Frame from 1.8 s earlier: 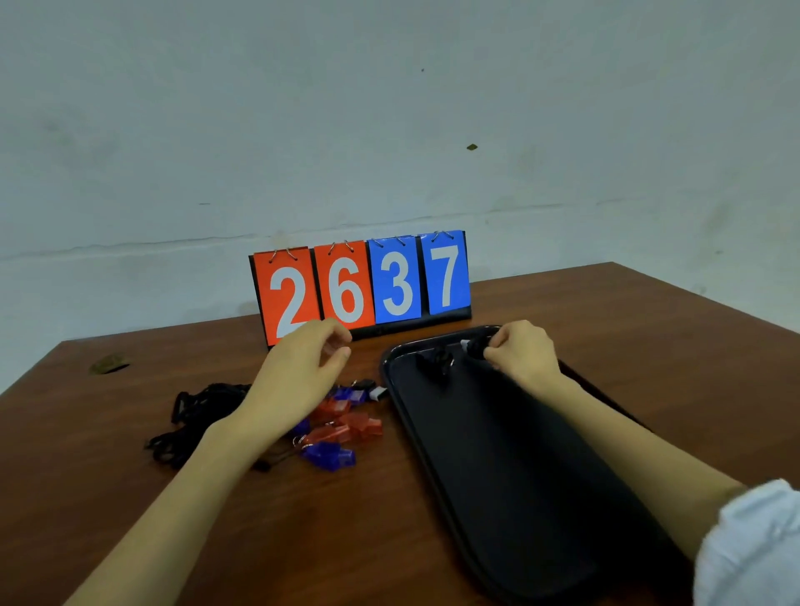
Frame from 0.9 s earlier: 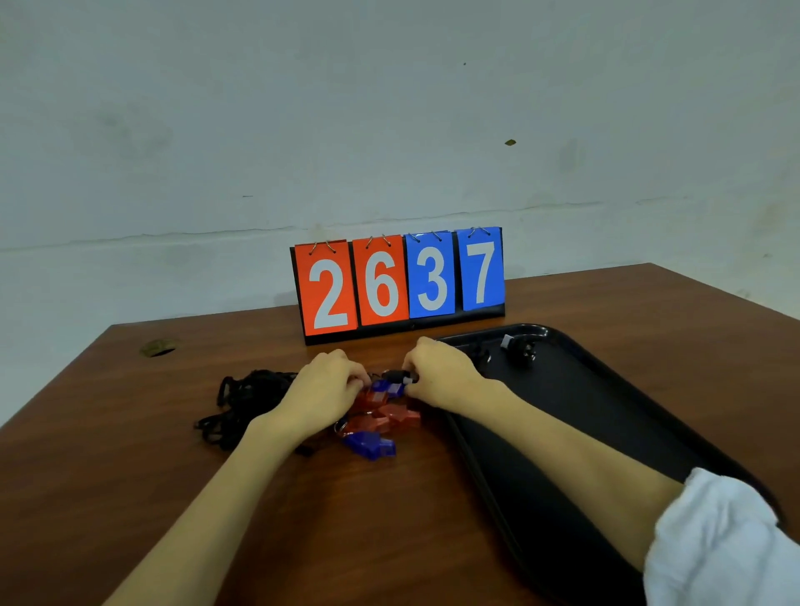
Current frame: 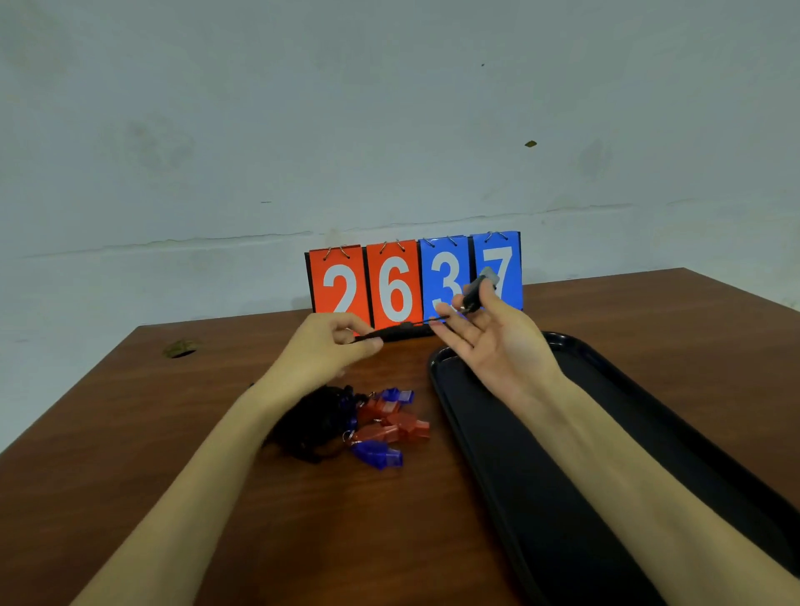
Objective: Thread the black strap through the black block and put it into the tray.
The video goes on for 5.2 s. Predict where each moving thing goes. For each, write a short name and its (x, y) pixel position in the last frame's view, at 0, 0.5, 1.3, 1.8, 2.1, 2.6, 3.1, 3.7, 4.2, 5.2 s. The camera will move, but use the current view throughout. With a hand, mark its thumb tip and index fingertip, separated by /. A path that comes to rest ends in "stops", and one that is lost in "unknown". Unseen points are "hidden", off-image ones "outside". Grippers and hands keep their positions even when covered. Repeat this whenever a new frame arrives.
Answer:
black whistle with black strap: (479, 290) (466, 322) (513, 326) (484, 311) (473, 310) (508, 295) (439, 373) (439, 331) (459, 325) (467, 305)
left hand: (382, 335)/(377, 336) (323, 321)/(339, 319) (301, 335)/(313, 317) (319, 335)/(334, 329) (474, 330)/(488, 332) (472, 362)/(482, 376) (429, 366)/(438, 362) (445, 340)/(448, 367) (458, 352)/(454, 370) (450, 335)/(451, 369)
right hand: (480, 280)/(457, 288) (462, 320)/(462, 327) (503, 321)/(516, 324) (476, 315)/(473, 312) (472, 316)/(454, 321) (508, 304)/(487, 306) (438, 381)/(434, 367) (453, 342)/(442, 351) (467, 334)/(478, 335) (479, 325)/(472, 324)

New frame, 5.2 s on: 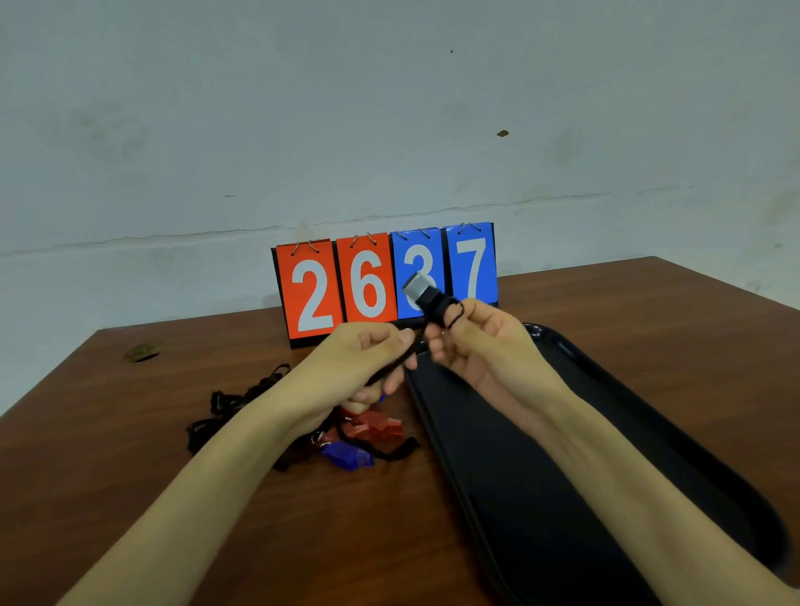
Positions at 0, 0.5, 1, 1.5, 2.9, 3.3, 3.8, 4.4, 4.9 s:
black whistle with black strap: (431, 299) (422, 341) (377, 400) (435, 297) (420, 325) (435, 313) (423, 331) (425, 333) (420, 342)
left hand: (417, 330)/(418, 365) (420, 339)/(414, 357) (410, 343)/(391, 370) (405, 332)/(405, 363) (407, 323)/(404, 375) (411, 345)/(428, 348) (409, 327)/(411, 313) (416, 332)/(417, 314) (415, 341)/(415, 314)
right hand: (446, 319)/(439, 318) (426, 347)/(439, 344) (397, 399)/(400, 393) (447, 316)/(447, 314) (430, 339)/(406, 332) (447, 323)/(441, 323) (422, 339)/(435, 332) (428, 339)/(437, 332) (420, 346)/(423, 346)

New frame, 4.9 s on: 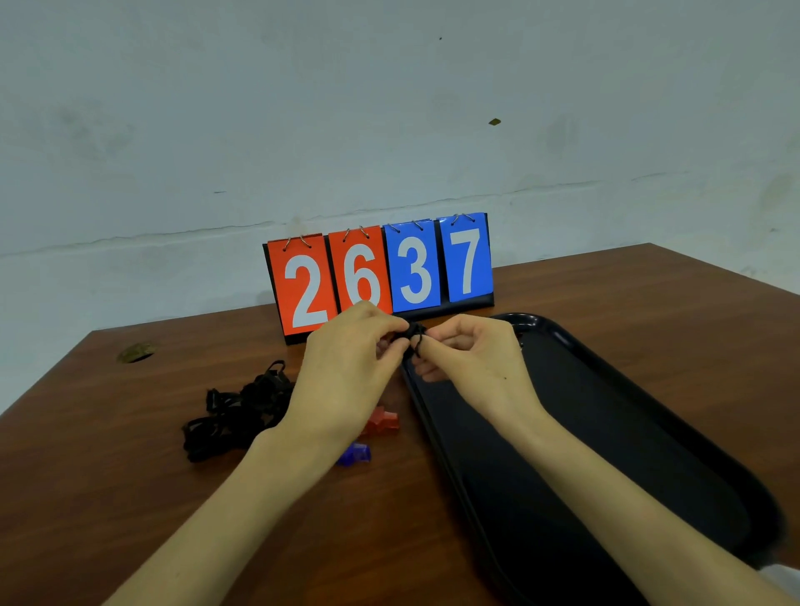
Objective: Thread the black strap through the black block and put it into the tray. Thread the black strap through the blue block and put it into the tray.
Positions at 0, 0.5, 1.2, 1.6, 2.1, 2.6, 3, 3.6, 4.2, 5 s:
black whistle with black strap: (414, 335) (408, 355) (420, 360) (417, 357) (414, 364) (412, 364) (405, 378) (425, 366) (494, 315) (497, 345)
black whistle with black strap: (511, 339) (511, 339) (511, 339) (511, 339) (511, 339) (511, 339) (511, 339) (511, 339) (511, 339) (538, 328)
left hand: (408, 334)/(408, 306) (397, 369)/(400, 353) (414, 367)/(416, 356) (417, 366)/(416, 345) (401, 362)/(401, 313) (409, 347)/(425, 338) (403, 363)/(412, 358) (419, 326)/(419, 331) (465, 357)/(464, 328) (465, 351)/(460, 309)
right hand: (414, 338)/(417, 338) (411, 356)/(413, 360) (420, 357)/(424, 359) (422, 353)/(424, 358) (413, 370)/(418, 380) (414, 366)/(414, 377) (413, 376)/(415, 387) (425, 370)/(433, 381) (501, 319)/(504, 329) (540, 335)/(552, 349)

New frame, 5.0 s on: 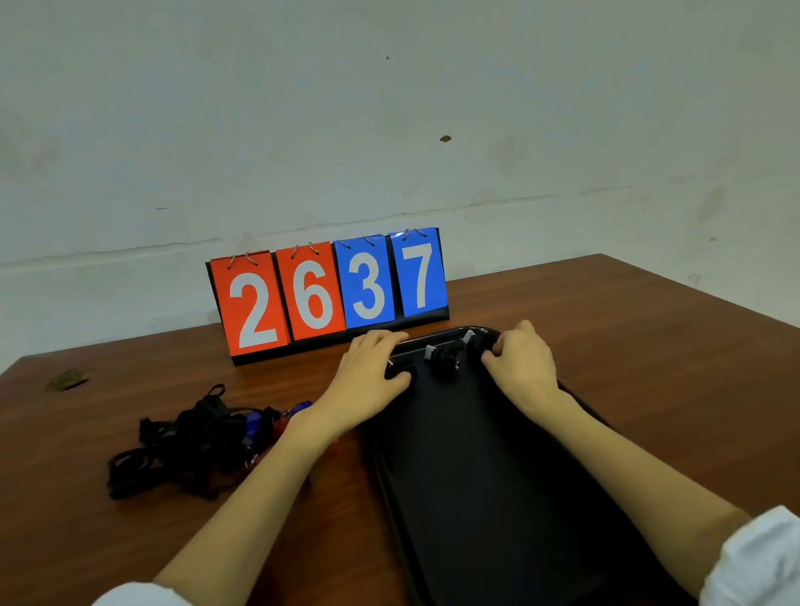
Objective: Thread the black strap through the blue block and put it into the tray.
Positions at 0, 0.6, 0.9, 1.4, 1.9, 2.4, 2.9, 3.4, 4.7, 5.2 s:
blue whistle with black strap: (275, 481) (275, 481) (260, 492) (335, 312) (385, 332) (358, 341) (324, 346) (358, 322) (297, 366) (327, 428)
black whistle with black strap: (400, 370) (385, 389) stops
left hand: (411, 367)/(408, 324) (241, 469)/(276, 453) (260, 485)/(287, 445) (236, 421)/(248, 411) (183, 434)/(173, 398) (198, 436)/(203, 410) (326, 363)/(354, 367) (343, 405)/(356, 403) (321, 389)/(343, 399) (337, 404)/(340, 422)
right hand: (488, 349)/(500, 361) (284, 441)/(298, 438) (273, 490)/(291, 455) (351, 295)/(334, 300) (389, 307)/(394, 327) (353, 334)/(362, 330) (322, 349)/(324, 349) (375, 312)/(362, 337) (337, 363)/(329, 360) (352, 413)/(347, 402)

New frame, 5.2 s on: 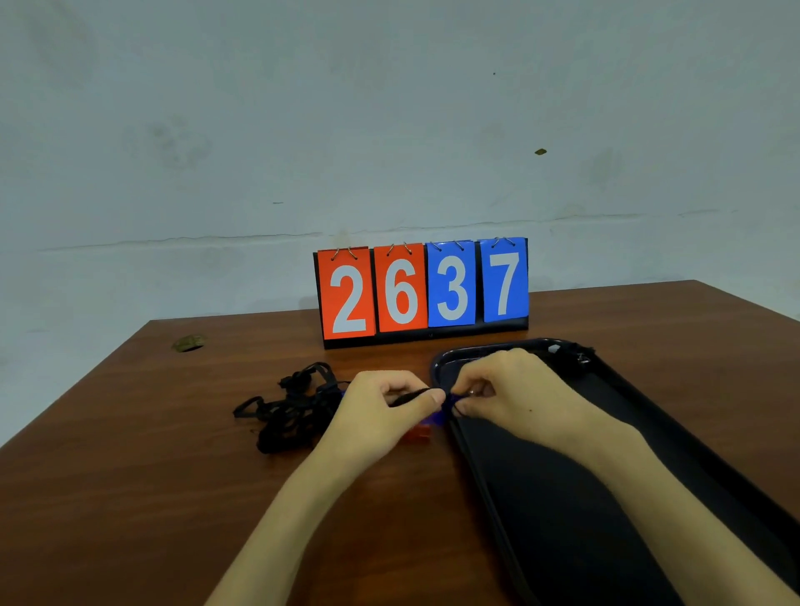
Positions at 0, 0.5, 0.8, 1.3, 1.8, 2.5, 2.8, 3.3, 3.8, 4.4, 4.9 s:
blue whistle with black strap: (444, 407) (428, 399) (442, 349) (467, 349) (444, 416) (450, 356) (457, 362) (434, 424) (422, 403) (451, 364) (433, 377)
left hand: (442, 390)/(445, 406) (429, 371)/(428, 409) (436, 371)/(446, 393) (455, 386)/(463, 398) (435, 376)/(440, 393) (439, 378)/(452, 392) (453, 393)/(461, 404) (444, 387)/(421, 415) (426, 362)/(438, 416) (442, 397)/(456, 375) (427, 377)/(418, 356)
right hand: (450, 401)/(443, 391) (451, 394)/(448, 396) (464, 359)/(457, 359) (487, 350)/(487, 344) (464, 409)/(460, 408) (471, 361)/(467, 359) (478, 364)/(477, 355) (451, 415)/(447, 411) (443, 408)/(442, 411) (469, 370)/(467, 367) (449, 380)/(449, 369)

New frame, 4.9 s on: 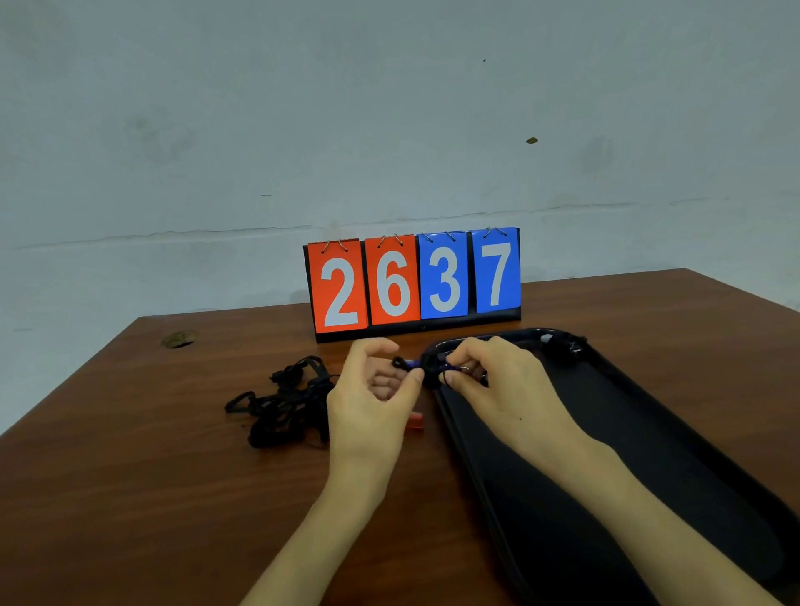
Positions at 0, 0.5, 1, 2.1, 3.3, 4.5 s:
blue whistle with black strap: (425, 369) (420, 382) (426, 394) (423, 404) (429, 416) (526, 415)
left hand: (419, 368)/(409, 348) (406, 365)/(407, 359) (413, 382)/(413, 382) (408, 391)/(405, 384) (422, 402)/(426, 402) (403, 390)/(414, 375)
right hand: (442, 371)/(441, 360) (426, 377)/(422, 362) (435, 417)/(444, 402) (426, 399)/(428, 390) (431, 400)/(431, 393) (497, 421)/(512, 374)

